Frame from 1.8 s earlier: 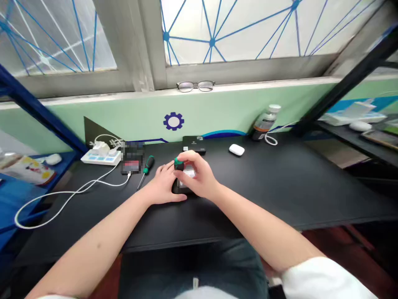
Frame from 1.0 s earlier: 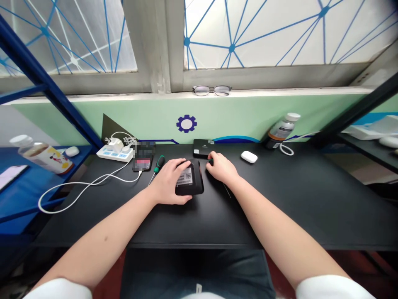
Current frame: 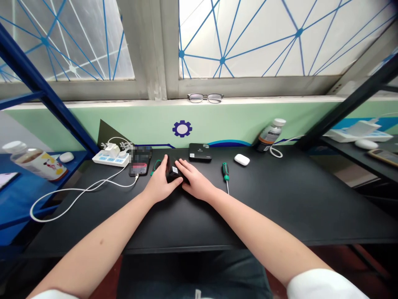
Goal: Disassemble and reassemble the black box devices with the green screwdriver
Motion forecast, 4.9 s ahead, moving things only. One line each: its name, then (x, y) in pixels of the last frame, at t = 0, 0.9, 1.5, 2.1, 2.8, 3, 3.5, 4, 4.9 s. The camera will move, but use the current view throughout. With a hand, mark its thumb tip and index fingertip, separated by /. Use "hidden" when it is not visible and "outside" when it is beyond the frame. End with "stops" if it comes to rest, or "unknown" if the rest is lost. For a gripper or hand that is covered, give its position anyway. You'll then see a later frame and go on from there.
black box device: (175, 170) (176, 166) (178, 159) (179, 152) stops
black box device: (200, 152) (200, 152) (200, 152) (200, 152) (200, 152) (200, 152) (201, 152) (200, 152) (202, 165)
left hand: (181, 179)/(167, 155) (176, 175)/(170, 165) (173, 175)/(173, 174) (179, 178)/(178, 167) (180, 178)/(180, 172) (178, 178)/(180, 173) (178, 178)/(180, 172) (178, 178)/(181, 174) (178, 179)/(183, 175)
right hand: (186, 182)/(175, 162) (181, 178)/(176, 163) (185, 170)/(181, 165) (181, 172)/(179, 160) (180, 171)/(180, 158) (180, 170)/(181, 158) (186, 166)/(192, 154) (187, 167)/(191, 154) (191, 167)/(205, 160)

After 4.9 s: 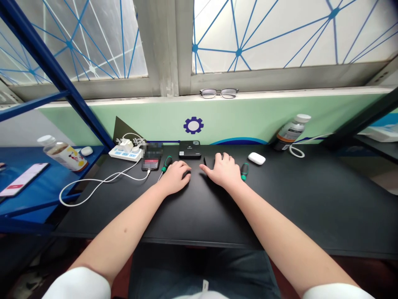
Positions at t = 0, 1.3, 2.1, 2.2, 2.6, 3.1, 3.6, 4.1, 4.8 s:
black box device: (213, 162) (195, 172) (200, 187) stops
green and black screwdriver: (244, 174) (231, 175) (217, 156) (214, 158) (212, 163) (210, 164) (212, 163) (213, 162) (212, 159)
left hand: (188, 175)/(193, 171) (195, 189)/(190, 156) (197, 207)/(202, 175) (199, 206)/(204, 175) (200, 206)/(206, 178) stops
right hand: (201, 163)/(216, 157) (219, 159)/(229, 160) (208, 159)/(213, 141) (206, 161)/(211, 144) (201, 163)/(207, 152) (218, 160)/(204, 155) (210, 162)/(208, 151) (208, 161)/(208, 155) (209, 159)/(210, 154)

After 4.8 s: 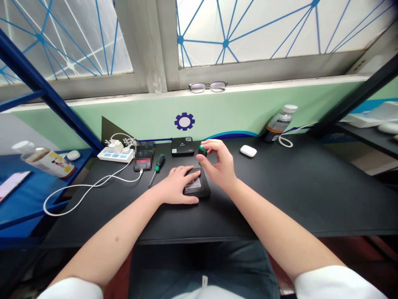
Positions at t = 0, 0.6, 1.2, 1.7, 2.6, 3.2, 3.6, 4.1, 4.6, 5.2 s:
black box device: (197, 183) (196, 183) (196, 183) (196, 182) (195, 184) (192, 185) (205, 189) stops
green and black screwdriver: (203, 154) (203, 158) (207, 154) (203, 156) (205, 153) (208, 152) (203, 156) (200, 158) (195, 162) (198, 162)
left hand: (197, 202)/(200, 173) (197, 202)/(200, 173) (197, 202)/(200, 174) (197, 202)/(200, 174) (191, 176)/(192, 176) (174, 171)/(177, 166) (192, 195)/(189, 178) (196, 214)/(197, 171) (188, 200)/(185, 165) (198, 212)/(198, 172)
right hand: (200, 154)/(201, 150) (214, 150)/(201, 149) (202, 154)/(205, 145) (206, 150)/(202, 145) (207, 151)/(215, 142) (209, 150)/(217, 141) (202, 154)/(208, 145) (197, 158)/(201, 149) (200, 162)/(191, 151) (191, 165)/(196, 153)

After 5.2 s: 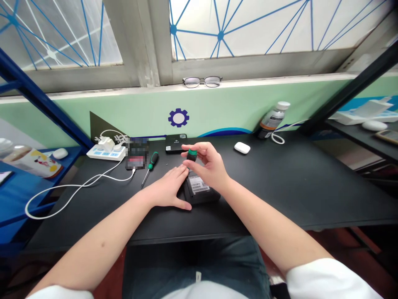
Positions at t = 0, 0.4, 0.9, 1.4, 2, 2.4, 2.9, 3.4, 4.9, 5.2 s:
right hand: (185, 164)/(190, 150) (198, 152)/(186, 150) (194, 155)/(185, 149) (187, 162)/(192, 148) (185, 161)/(190, 149) (188, 159)/(193, 146) (187, 159)/(193, 146) (188, 159)/(187, 148) (187, 161)/(185, 148) (195, 157)/(187, 143)

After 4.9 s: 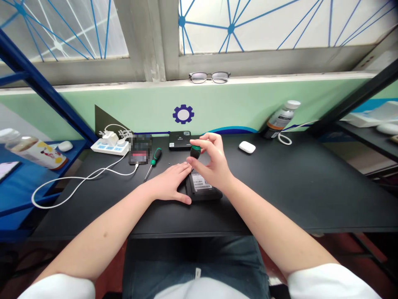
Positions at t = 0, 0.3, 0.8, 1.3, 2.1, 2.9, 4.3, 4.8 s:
black box device: (203, 184) (204, 184) (204, 184) (204, 184) (204, 185) (204, 185) (198, 175) (198, 176)
green and black screwdriver: (194, 155) (194, 155) (194, 154) (197, 153) (202, 150) (206, 155) (191, 165) (191, 167)
left hand: (193, 204)/(196, 167) (192, 205)/(196, 166) (193, 205)/(196, 167) (192, 205)/(195, 167) (168, 160)/(171, 163) (175, 165)/(182, 164) (191, 192)/(195, 171) (191, 193)/(196, 170)
right hand: (191, 157)/(190, 144) (200, 154)/(193, 139) (196, 156)/(195, 139) (199, 153)/(200, 138) (203, 150)/(206, 138) (203, 155)/(207, 141) (189, 168)/(186, 157) (197, 163)/(190, 160)

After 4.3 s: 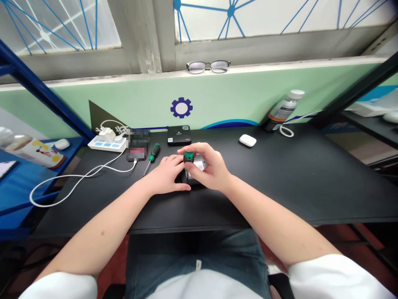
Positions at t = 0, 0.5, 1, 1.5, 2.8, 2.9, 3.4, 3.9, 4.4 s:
right hand: (186, 163)/(183, 152) (195, 157)/(188, 155) (193, 156)/(181, 151) (184, 166)/(193, 156) (198, 153)/(183, 151) (199, 153)/(184, 151) (194, 155)/(188, 147) (188, 158)/(190, 151) (189, 157)/(194, 144)

